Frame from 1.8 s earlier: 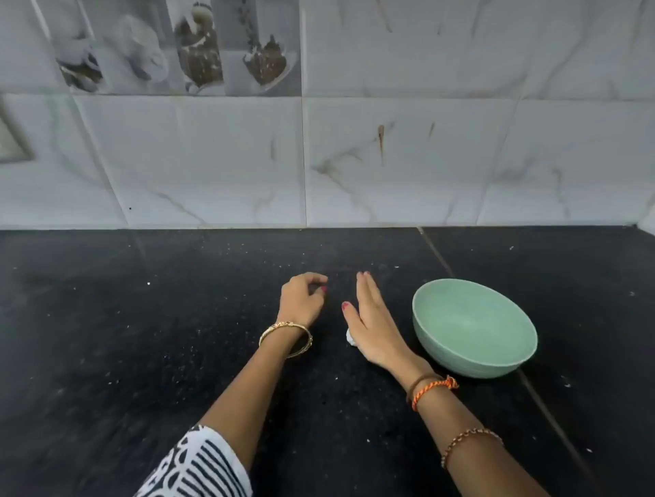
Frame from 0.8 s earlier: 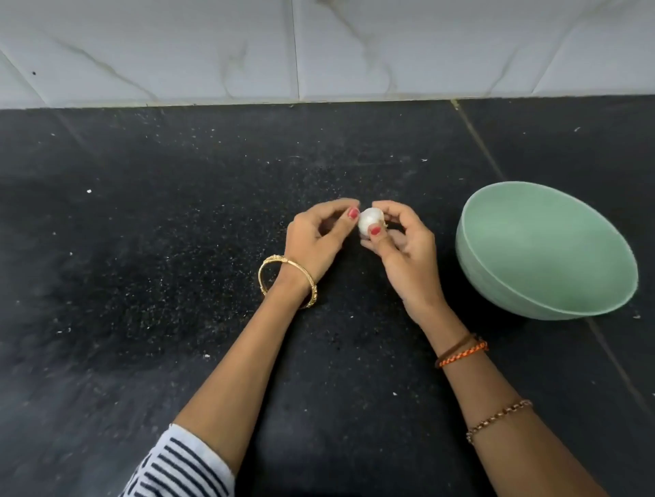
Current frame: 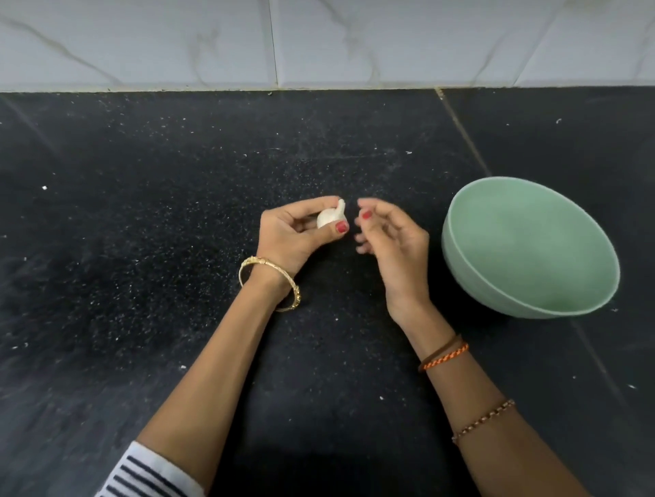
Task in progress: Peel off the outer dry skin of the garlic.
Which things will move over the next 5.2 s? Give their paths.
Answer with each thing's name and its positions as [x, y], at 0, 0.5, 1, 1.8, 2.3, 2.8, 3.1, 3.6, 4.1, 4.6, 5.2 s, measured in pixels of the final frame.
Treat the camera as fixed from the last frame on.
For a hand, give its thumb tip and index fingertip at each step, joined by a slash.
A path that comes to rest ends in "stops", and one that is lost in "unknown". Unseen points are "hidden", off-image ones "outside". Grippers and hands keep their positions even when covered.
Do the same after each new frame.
white garlic bulb: [332, 218] [346, 226] [344, 221] [324, 240] [344, 238] [338, 254] [346, 242] [337, 242] [342, 254] [347, 242] [335, 246]
left hand: [350, 229]/[342, 201] [349, 224]/[363, 210] [334, 198]/[356, 207] [315, 203]/[330, 219] [342, 213]/[360, 232] [335, 220]/[341, 249] [343, 203]/[366, 241] [335, 209]/[352, 241] [333, 221]/[342, 253] [346, 217]/[365, 234] [338, 221]/[355, 248]
right hand: [359, 214]/[356, 203] [357, 215]/[352, 204] [356, 216]/[359, 204] [340, 228]/[337, 225] [357, 221]/[362, 205] [349, 229]/[340, 236] [363, 220]/[365, 208] [342, 232]/[347, 218] [353, 232]/[346, 241] [362, 226]/[353, 217] [352, 232]/[338, 238]

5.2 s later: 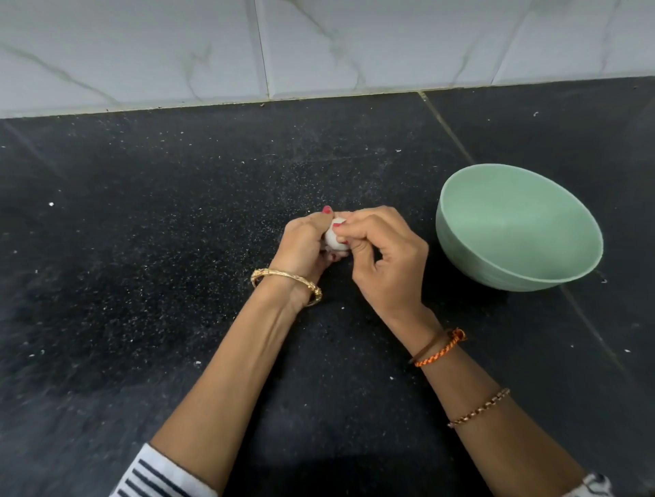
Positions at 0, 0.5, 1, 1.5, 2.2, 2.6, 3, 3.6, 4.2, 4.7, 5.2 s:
white garlic bulb: [337, 236] [345, 221] [334, 226] [341, 220] [341, 223] [338, 232] [343, 223] [344, 226] [342, 243] [351, 231] [325, 238]
left hand: [337, 214]/[356, 235] [340, 207]/[359, 209] [323, 203]/[352, 216] [337, 227]/[346, 206] [339, 202]/[354, 223] [331, 206]/[355, 238] [332, 222]/[347, 208] [343, 199]/[364, 221] [340, 217]/[343, 240] [340, 203]/[369, 229] [308, 207]/[320, 209]
right hand: [352, 222]/[339, 229] [360, 215]/[355, 198] [346, 226]/[341, 231] [370, 215]/[363, 202] [351, 216]/[355, 204] [352, 225]/[345, 233] [368, 214]/[364, 205] [359, 215]/[359, 198] [346, 220]/[345, 231] [359, 216]/[358, 210] [342, 227]/[338, 241]

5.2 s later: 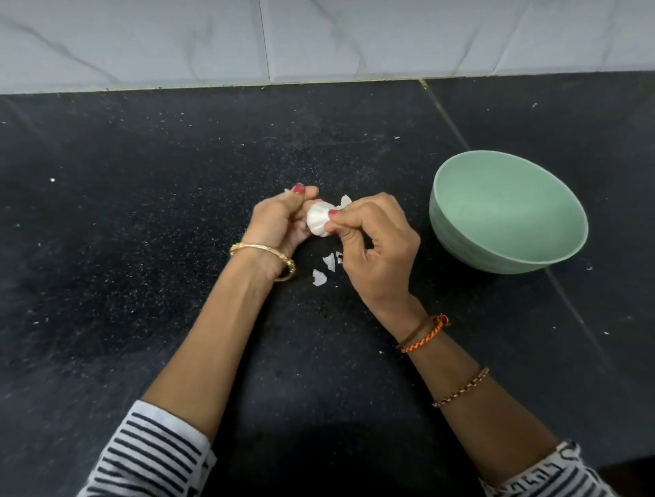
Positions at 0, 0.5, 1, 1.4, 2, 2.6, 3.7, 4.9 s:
white garlic bulb: [321, 218] [345, 212] [340, 202] [336, 205] [327, 194] [341, 207] [343, 209] [338, 211]
left hand: [306, 189]/[317, 191] [342, 196]/[361, 209] [332, 191]/[348, 188] [328, 182]/[347, 204] [319, 177]/[335, 192] [334, 185]/[349, 204] [343, 201]/[353, 191] [326, 210]/[338, 192]
right hand: [337, 207]/[333, 221] [360, 197]/[364, 190] [362, 194]/[360, 186] [351, 194]/[350, 194] [353, 202]/[347, 211] [366, 200]/[370, 205] [358, 192]/[354, 188] [356, 196]/[351, 189]

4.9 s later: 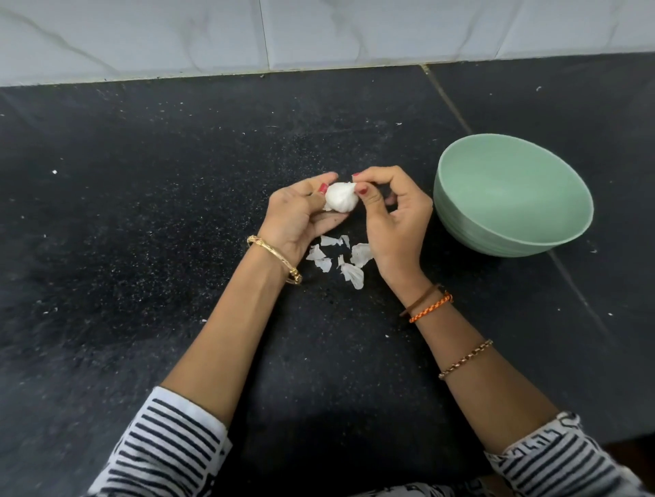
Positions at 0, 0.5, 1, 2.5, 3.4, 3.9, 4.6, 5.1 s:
white garlic bulb: [342, 197] [341, 189] [341, 193] [342, 182] [344, 196] [343, 188] [353, 181] [330, 181]
left hand: [330, 196]/[342, 179] [339, 183]/[358, 175] [332, 171]/[355, 183] [321, 168]/[328, 196] [355, 201]/[355, 184] [346, 201]/[343, 177] [349, 190]/[349, 161] [321, 172]/[315, 149]
right hand: [360, 181]/[356, 174] [356, 180]/[357, 164] [353, 183]/[352, 187] [360, 175]/[355, 177] [351, 183]/[346, 171] [355, 176]/[354, 166] [365, 169]/[359, 163] [346, 178]/[336, 172]

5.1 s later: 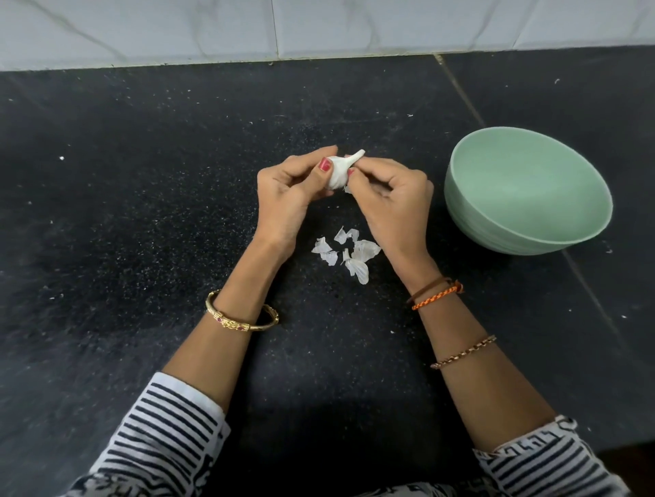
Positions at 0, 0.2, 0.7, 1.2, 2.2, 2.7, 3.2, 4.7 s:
white garlic bulb: [338, 172] [344, 178] [330, 179] [326, 161] [353, 186] [346, 185] [347, 188] [344, 182]
left hand: [329, 163]/[324, 139] [334, 168]/[334, 148] [317, 152]/[337, 167] [320, 156]/[332, 148] [345, 163]/[366, 179] [327, 159]/[350, 168] [343, 177]/[355, 180] [353, 189]/[349, 170]
right hand: [355, 170]/[344, 163] [360, 173]/[351, 171] [350, 177]/[343, 173] [363, 175]/[356, 180] [358, 167]/[357, 151] [356, 165]/[348, 159] [357, 166]/[360, 140] [355, 173]/[342, 171]

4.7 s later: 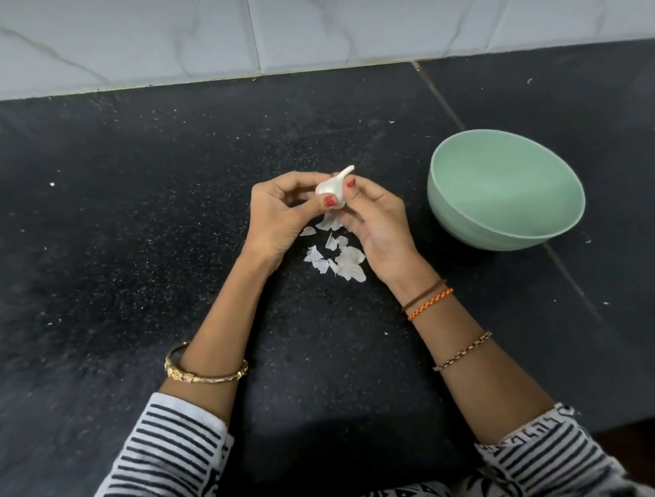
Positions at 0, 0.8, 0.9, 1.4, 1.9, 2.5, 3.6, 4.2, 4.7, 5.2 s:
white garlic bulb: [331, 192] [337, 192] [332, 194] [327, 192] [307, 209] [339, 196] [336, 188] [337, 197] [337, 196] [335, 205]
left hand: [339, 198]/[334, 179] [319, 173]/[350, 191] [315, 177]/[346, 194] [314, 180]/[336, 185] [315, 197]/[315, 180] [329, 176]/[346, 190] [327, 178]/[334, 177] [331, 190]/[338, 176] [349, 214]/[343, 173] [346, 219]/[338, 179]
right hand: [341, 182]/[328, 181] [346, 177]/[345, 166] [340, 177]/[338, 172] [336, 179]/[332, 174] [316, 188]/[308, 190] [348, 180]/[339, 174] [340, 196]/[323, 174] [334, 201]/[326, 191] [338, 202]/[327, 196] [333, 211]/[327, 197]

